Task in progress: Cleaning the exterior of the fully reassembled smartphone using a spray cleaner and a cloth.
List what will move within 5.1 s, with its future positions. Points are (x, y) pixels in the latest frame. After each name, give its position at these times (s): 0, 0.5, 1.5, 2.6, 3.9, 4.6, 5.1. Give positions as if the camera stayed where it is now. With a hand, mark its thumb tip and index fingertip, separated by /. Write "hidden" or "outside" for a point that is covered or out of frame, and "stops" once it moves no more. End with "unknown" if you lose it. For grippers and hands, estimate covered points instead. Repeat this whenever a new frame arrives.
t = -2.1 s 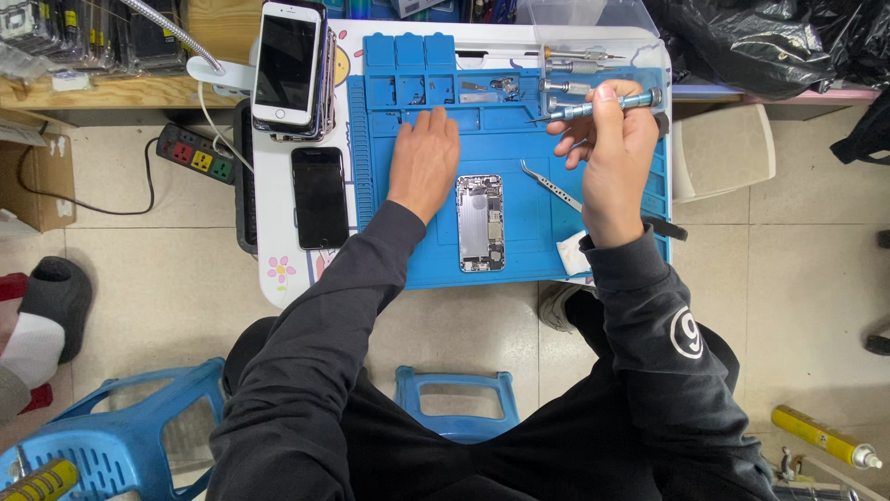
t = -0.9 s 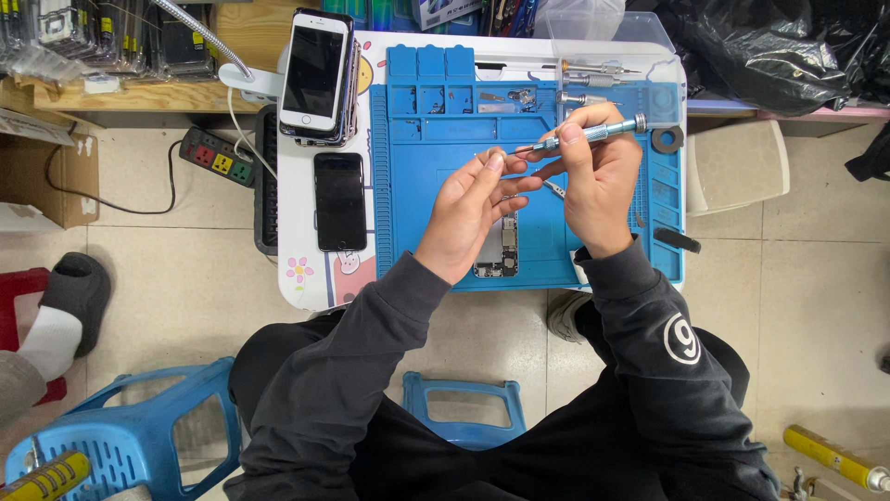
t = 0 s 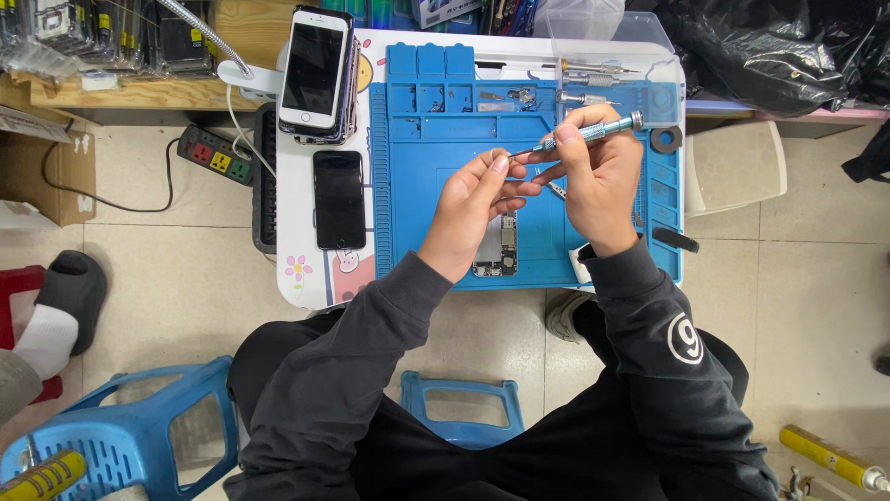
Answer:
blue and silver precision screwdriver: (581, 135) (584, 133) (581, 141) (515, 176) (524, 173) (518, 168) (512, 171)
left hand: (503, 160)/(516, 161) (496, 160)/(512, 160) (522, 264)/(509, 217) (524, 264)/(510, 212) (520, 268)/(507, 229) stops
right hand: (565, 124)/(561, 136) (564, 125)/(558, 139) (568, 134)/(564, 144) (496, 170)/(502, 176) (498, 174)/(503, 177) (501, 171)/(506, 171) (495, 178)/(499, 177)

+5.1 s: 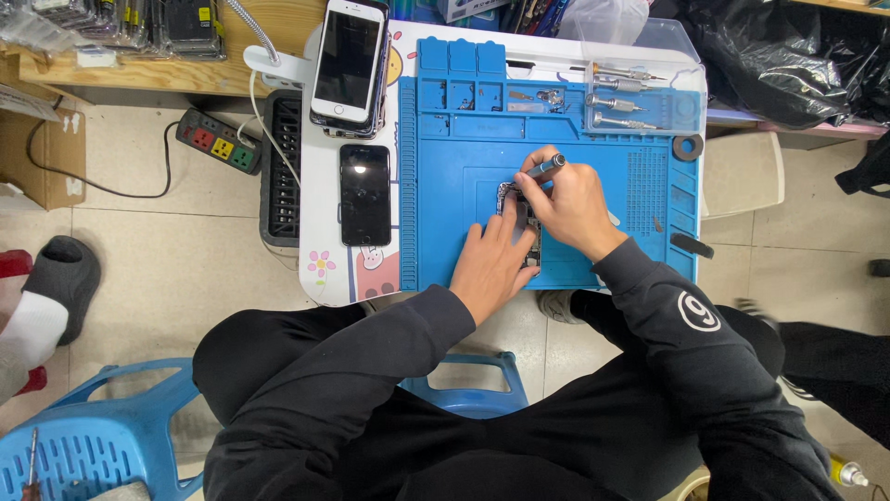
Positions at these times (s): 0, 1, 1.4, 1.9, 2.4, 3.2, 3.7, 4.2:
right hand: (523, 175)/(527, 175) (518, 177)/(514, 156) (531, 160)/(524, 157) (531, 162)/(526, 156) (527, 168)/(523, 163) (523, 174)/(526, 172) (520, 168)/(524, 175) (530, 165)/(532, 167)

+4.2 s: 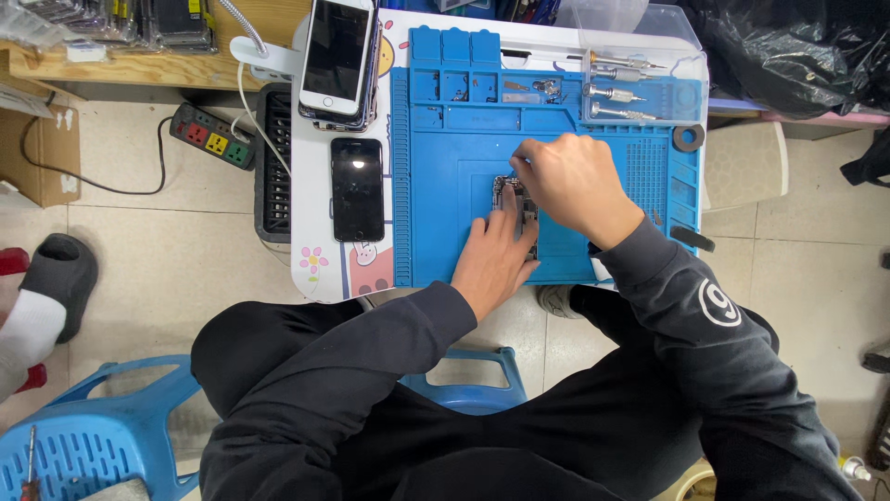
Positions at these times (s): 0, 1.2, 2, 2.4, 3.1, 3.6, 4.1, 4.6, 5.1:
blue and silver precision screwdriver: hidden hidden hidden (581, 162) (641, 127) (686, 132) (684, 128) (675, 128) (622, 196)
left hand: (544, 259)/(531, 218) (541, 262)/(531, 216) (538, 262)/(531, 218) (538, 263)/(529, 221) (507, 173)/(506, 163) (497, 144)/(497, 142) (496, 136)/(495, 140) (542, 124)/(546, 125) (518, 186)/(534, 185)
right hand: (526, 158)/(529, 159) (520, 163)/(523, 165) (518, 162)/(513, 153) (602, 145)/(588, 132) (626, 121)/(637, 121) (719, 109)/(671, 124) (723, 109)/(669, 105) (638, 114)/(635, 101) (607, 186)/(597, 190)

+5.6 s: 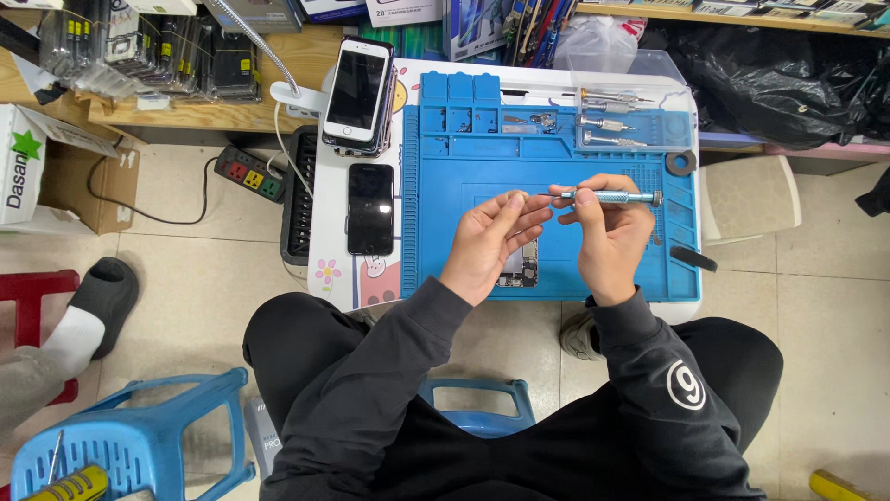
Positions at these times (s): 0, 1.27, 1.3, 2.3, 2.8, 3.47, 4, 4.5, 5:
blue and silver precision screwdriver: (601, 198) (586, 189) (586, 190) (600, 180) (539, 184) (528, 185) stops
left hand: (518, 199)/(532, 197) (520, 195)/(530, 195) (521, 195)/(530, 196) (518, 206)/(523, 202) (540, 249)/(551, 242) (532, 253)/(522, 228) stops
right hand: (579, 187)/(577, 190) (563, 182)/(559, 189) (563, 182)/(560, 189) (580, 172)/(572, 180) (520, 183)/(523, 187) (513, 186)/(515, 188) stops

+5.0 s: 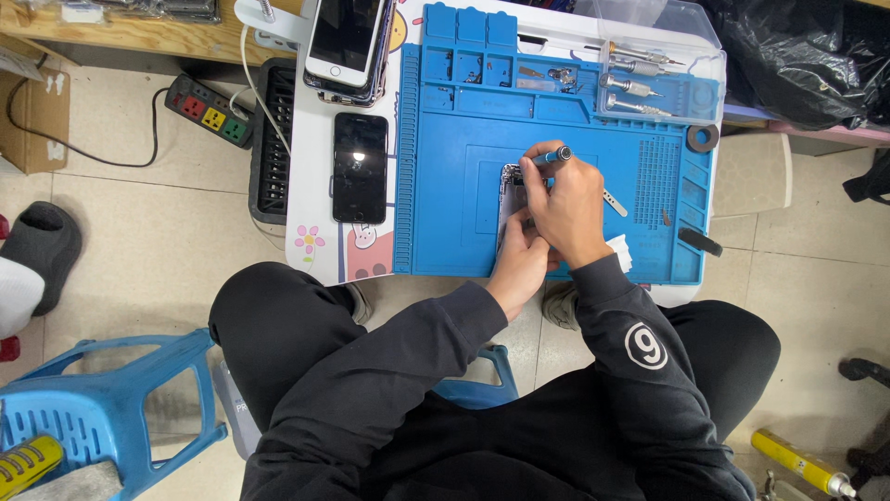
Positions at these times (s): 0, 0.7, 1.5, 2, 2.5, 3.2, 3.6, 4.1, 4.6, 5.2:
left hand: (544, 235)/(534, 203) (544, 232)/(536, 203) (548, 233)/(536, 205) (563, 254)/(545, 225) (555, 251)/(533, 209) stops
right hand: (526, 159)/(529, 161) (524, 160)/(529, 161) (528, 160)/(533, 144) (528, 145)/(542, 138) (540, 140)/(538, 137) (543, 150)/(537, 138) (544, 147)/(541, 138) (547, 156)/(547, 141) (548, 163)/(544, 142) (553, 162)/(547, 142)

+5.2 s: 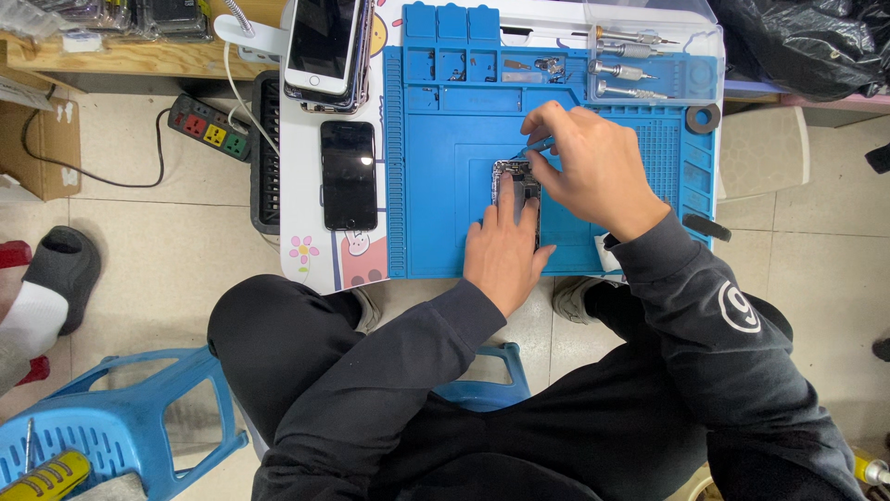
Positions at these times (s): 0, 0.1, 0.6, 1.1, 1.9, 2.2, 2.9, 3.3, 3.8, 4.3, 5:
right hand: (537, 152)/(528, 133) (537, 154)/(526, 136) (535, 154)/(525, 136) (535, 156)/(524, 137) (536, 156)/(525, 136) (536, 156)/(524, 136) (533, 154)/(524, 136) (524, 144)/(522, 133) stops

